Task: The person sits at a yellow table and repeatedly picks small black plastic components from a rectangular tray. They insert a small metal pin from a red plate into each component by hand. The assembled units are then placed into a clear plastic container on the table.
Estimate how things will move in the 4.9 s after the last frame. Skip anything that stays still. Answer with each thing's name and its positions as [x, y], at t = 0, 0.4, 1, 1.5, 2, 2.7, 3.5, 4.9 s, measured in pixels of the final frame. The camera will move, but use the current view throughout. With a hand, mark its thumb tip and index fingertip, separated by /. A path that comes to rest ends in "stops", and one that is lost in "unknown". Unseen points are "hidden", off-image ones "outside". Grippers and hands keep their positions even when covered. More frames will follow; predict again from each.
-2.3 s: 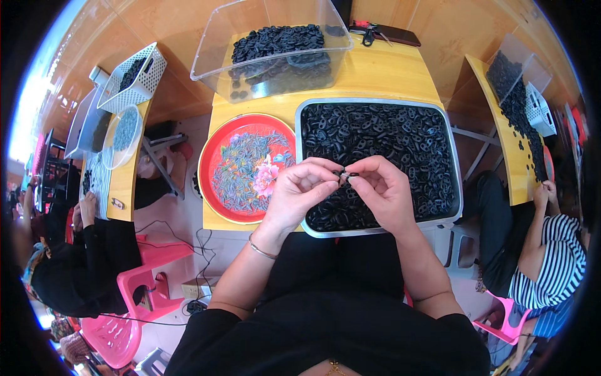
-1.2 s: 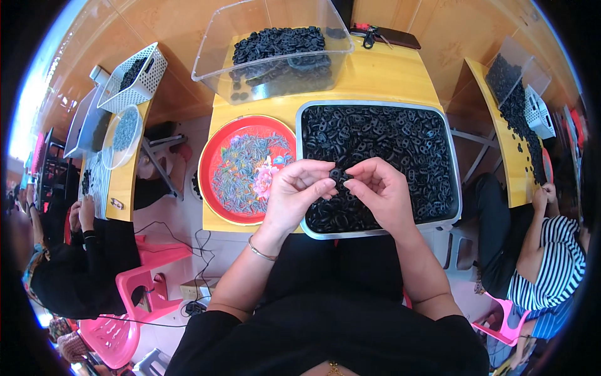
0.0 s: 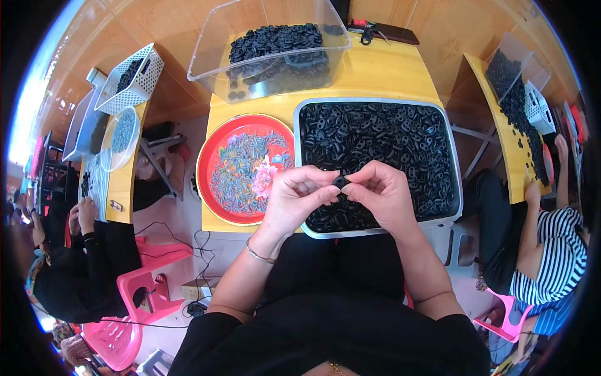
black plastic component: [341, 182] [338, 188] [332, 199] [347, 163] hidden hidden hidden hidden
left hand: [334, 189]/[336, 175] [331, 188]/[329, 174] [331, 199]/[319, 185] [341, 158]/[333, 146] [268, 115]/[269, 109] [268, 156]/[272, 152] [287, 164]/[283, 159] [325, 184]/[320, 164]
right hand: [347, 189]/[351, 183] [342, 204]/[336, 173] [333, 211]/[333, 192] [347, 200]/[350, 156] [358, 182]/[350, 170] [356, 182]/[347, 174] [324, 174]/[325, 169] [338, 183]/[340, 178]

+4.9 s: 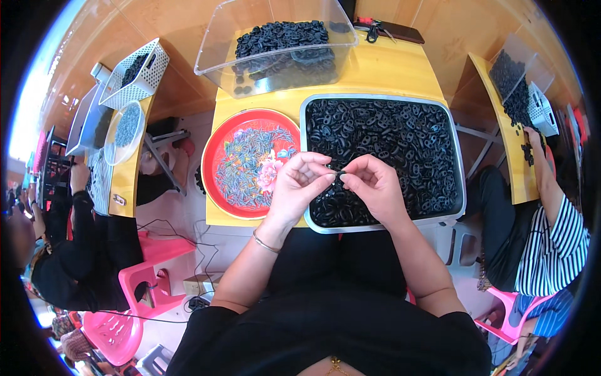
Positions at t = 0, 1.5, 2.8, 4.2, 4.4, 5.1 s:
small black plastic insert: [341, 175] [341, 176] [363, 164] [355, 167] [354, 169] [350, 167]
small metal pin: [334, 173] [337, 177] [356, 167] [348, 168] hidden hidden
left hand: [330, 178]/[326, 159] [333, 181]/[334, 172] [339, 175]/[345, 163] [333, 173]/[337, 158] [334, 174]/[334, 160] [332, 172]/[332, 155]
right hand: [344, 178]/[345, 173] [344, 180]/[345, 175] [362, 172]/[360, 155] [357, 173]/[354, 160] stops

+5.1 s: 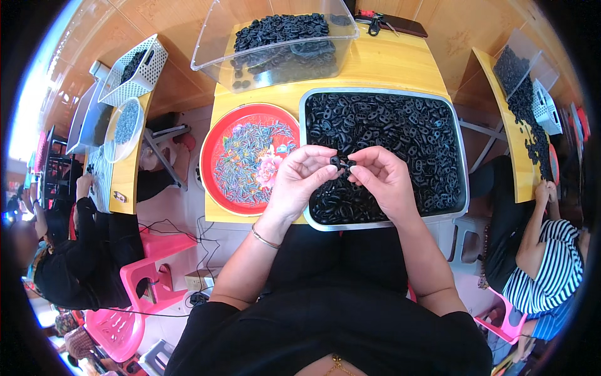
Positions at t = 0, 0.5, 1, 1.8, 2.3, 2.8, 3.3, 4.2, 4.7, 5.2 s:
black plastic component: [337, 164] [342, 165] [344, 169] [346, 173] [344, 176] [343, 187] [341, 184] [278, 10] hidden hidden
left hand: [332, 168]/[332, 151] [334, 171]/[335, 151] [337, 174]/[338, 159] [337, 177]/[337, 167] [334, 176]/[336, 167] [336, 180]/[332, 164] [332, 179]/[329, 158] [273, 16]/[268, 6] [274, 174]/[275, 166] [278, 163]/[277, 163]
right hand: [356, 169]/[353, 159] [356, 170]/[355, 160] [352, 175]/[355, 167] [352, 177]/[355, 172] [346, 188]/[344, 164] [339, 198]/[342, 181] [338, 199]/[337, 177] [360, 170]/[356, 148] [362, 167]/[356, 159] [355, 174]/[352, 166]

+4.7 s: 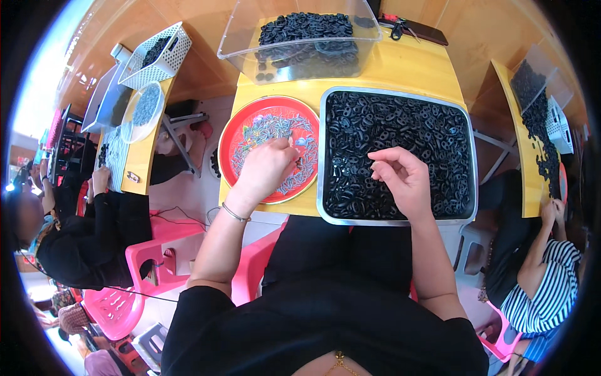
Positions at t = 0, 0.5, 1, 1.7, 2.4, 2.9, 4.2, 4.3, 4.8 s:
small metal pin: hidden hidden [352, 147] [356, 160] [357, 162] [356, 163] [364, 158] [372, 151] [376, 154]
small black plastic insert: hidden hidden hidden [362, 159] [363, 159] [360, 161] [368, 158] [378, 151] [381, 152]
left hand: [291, 165]/[293, 158] [296, 155]/[295, 155] [346, 148]/[348, 141] [351, 165]/[351, 149] [351, 161]/[353, 163] [352, 163]/[351, 166] [344, 165]/[347, 157] [340, 170]/[348, 159] [341, 183]/[348, 174]
right hand: [377, 165]/[372, 156] [369, 171]/[367, 163] [367, 175]/[363, 168] [365, 164]/[365, 156] [368, 165]/[365, 153] [366, 165]/[363, 156] [373, 163]/[374, 157] [379, 157]/[379, 150] [380, 157]/[379, 145]

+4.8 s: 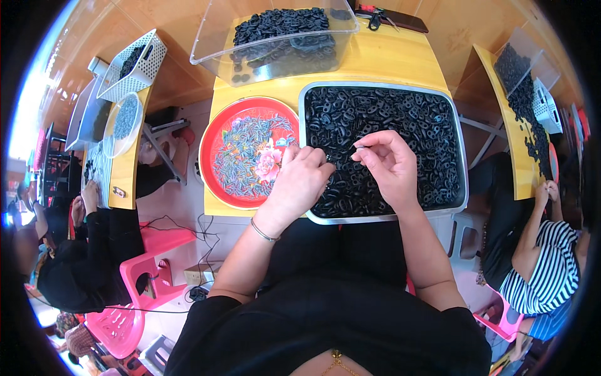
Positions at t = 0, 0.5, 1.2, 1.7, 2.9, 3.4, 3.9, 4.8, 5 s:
small black plastic insert: [364, 148] [362, 148] [358, 151] [350, 156] hidden hidden hidden hidden hidden
black plastic component: hidden [333, 174] [336, 153] [337, 154] [343, 159] [343, 162] [343, 176] [339, 178] [338, 178]
left hand: [326, 182]/[332, 171] [333, 180]/[336, 174] [330, 161]/[328, 144] [330, 162]/[328, 147] [336, 167]/[333, 154] [336, 165]/[336, 154] [335, 175]/[335, 147] [332, 178]/[331, 150] [332, 179]/[331, 151]
right hand: [364, 153]/[362, 140] [360, 154]/[357, 142] [357, 159]/[355, 146] [352, 164]/[350, 151] [349, 165]/[351, 158] [345, 172]/[345, 151] [340, 190]/[339, 169] [338, 192]/[332, 167] [338, 193]/[332, 170]

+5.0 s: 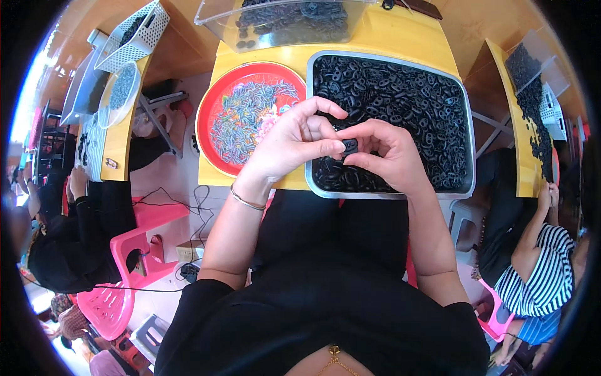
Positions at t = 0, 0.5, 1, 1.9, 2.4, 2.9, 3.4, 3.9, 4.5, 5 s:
black plastic component: [348, 146] [348, 126] hidden hidden hidden hidden hidden hidden hidden hidden
small metal pin: hidden hidden hidden hidden [331, 106] [325, 114] [334, 119] [342, 124] [349, 131] [350, 130]
left hand: [341, 146]/[341, 116] [339, 124]/[345, 100] [271, 53]/[275, 45] [274, 130]/[271, 126] [326, 110]/[325, 102] [321, 117]/[324, 109] [273, 89]/[276, 81] [337, 129]/[333, 108] [344, 136]/[340, 110] [345, 137]/[338, 102]
right hand: [346, 162]/[342, 136] [356, 155]/[348, 118] [386, 129]/[376, 115] [381, 122]/[373, 112] [353, 150]/[350, 141] [354, 158]/[351, 151] [350, 150]/[350, 137] [361, 137]/[360, 127] stops

